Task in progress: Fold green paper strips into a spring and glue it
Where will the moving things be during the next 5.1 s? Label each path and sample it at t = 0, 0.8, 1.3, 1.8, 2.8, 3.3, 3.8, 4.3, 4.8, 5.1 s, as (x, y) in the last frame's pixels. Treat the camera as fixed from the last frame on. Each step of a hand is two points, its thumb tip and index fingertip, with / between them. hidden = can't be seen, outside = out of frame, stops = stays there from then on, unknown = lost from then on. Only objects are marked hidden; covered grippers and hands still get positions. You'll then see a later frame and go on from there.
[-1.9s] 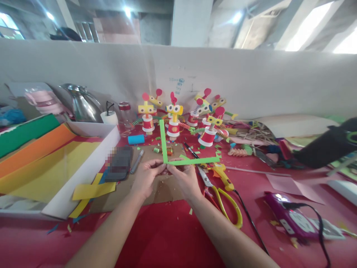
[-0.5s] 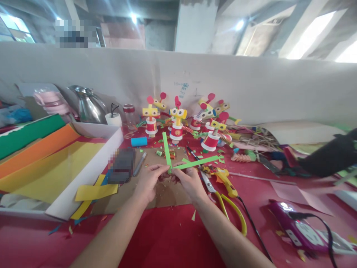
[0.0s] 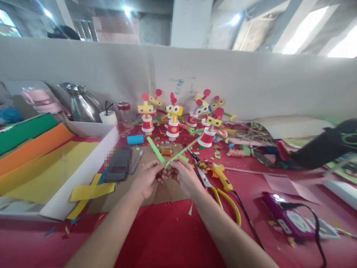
left hand: (169, 162)/(164, 169) (167, 166)/(163, 162) (170, 166)/(163, 162) (166, 161)/(161, 161) (168, 162)/(166, 162) (167, 163)/(164, 162) (170, 166)/(168, 166) (171, 168)/(167, 166) (171, 167)/(169, 164) (170, 170)/(170, 161)
right hand: (171, 163)/(170, 165) (166, 168)/(164, 161) (166, 168)/(165, 168) (167, 166)/(166, 163) (170, 163)/(169, 165) (171, 163)/(170, 164) (172, 165)/(170, 164) (170, 166)/(168, 164) (170, 165)/(172, 163) (172, 163)/(177, 159)

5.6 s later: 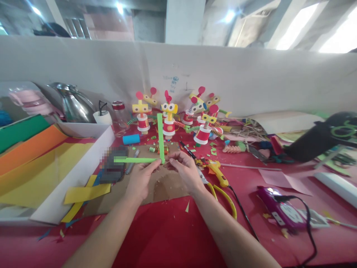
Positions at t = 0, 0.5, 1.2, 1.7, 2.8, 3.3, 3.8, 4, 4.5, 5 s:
right hand: (169, 158)/(170, 159) (165, 163)/(164, 167) (167, 167)/(164, 169) (164, 164)/(164, 169) (165, 161)/(165, 161) (164, 161)/(165, 163) (164, 162)/(165, 163) (166, 161)/(168, 161) (166, 160)/(164, 159) (165, 161)/(165, 159)

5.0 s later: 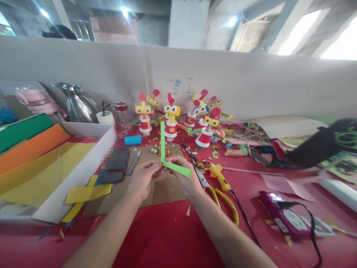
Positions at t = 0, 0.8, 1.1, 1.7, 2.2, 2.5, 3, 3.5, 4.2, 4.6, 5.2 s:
left hand: (165, 163)/(163, 163) (167, 165)/(166, 161) (166, 163)/(167, 162) (163, 162)/(163, 164) (163, 162)/(162, 162) (166, 165)/(165, 165) (167, 163)/(165, 162) (164, 161)/(163, 161) (162, 171)/(160, 165) (164, 173)/(158, 167) (165, 164)/(162, 161)
right hand: (167, 163)/(167, 161) (168, 161)/(169, 162) (170, 160)/(170, 161) (166, 162)/(166, 165) (168, 160)/(166, 166) (166, 165)/(167, 169) (168, 162)/(167, 164) (168, 164)/(168, 161) (164, 171)/(161, 167) (165, 170)/(162, 167) (166, 164)/(166, 168)

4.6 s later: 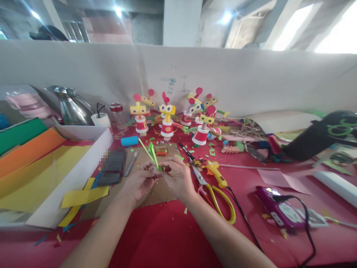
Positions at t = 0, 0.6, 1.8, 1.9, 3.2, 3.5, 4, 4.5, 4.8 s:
left hand: (160, 173)/(154, 168) (160, 163)/(158, 161) (162, 162)/(160, 161) (165, 165)/(162, 161) (164, 164)/(162, 159) (162, 163)/(161, 159) stops
right hand: (161, 170)/(157, 167) (162, 164)/(162, 168) (163, 163)/(164, 167) (164, 163)/(165, 167) (165, 162)/(165, 166) (164, 162)/(164, 166) (164, 162)/(163, 160) stops

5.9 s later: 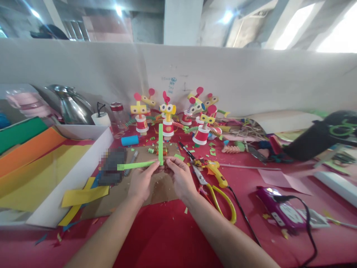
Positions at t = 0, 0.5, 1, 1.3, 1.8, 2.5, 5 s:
right hand: (167, 160)/(165, 160) (162, 162)/(159, 166) (164, 162)/(164, 169) (166, 161)/(165, 167) (167, 159)/(164, 166) (163, 163)/(165, 172) (172, 214)/(159, 199)

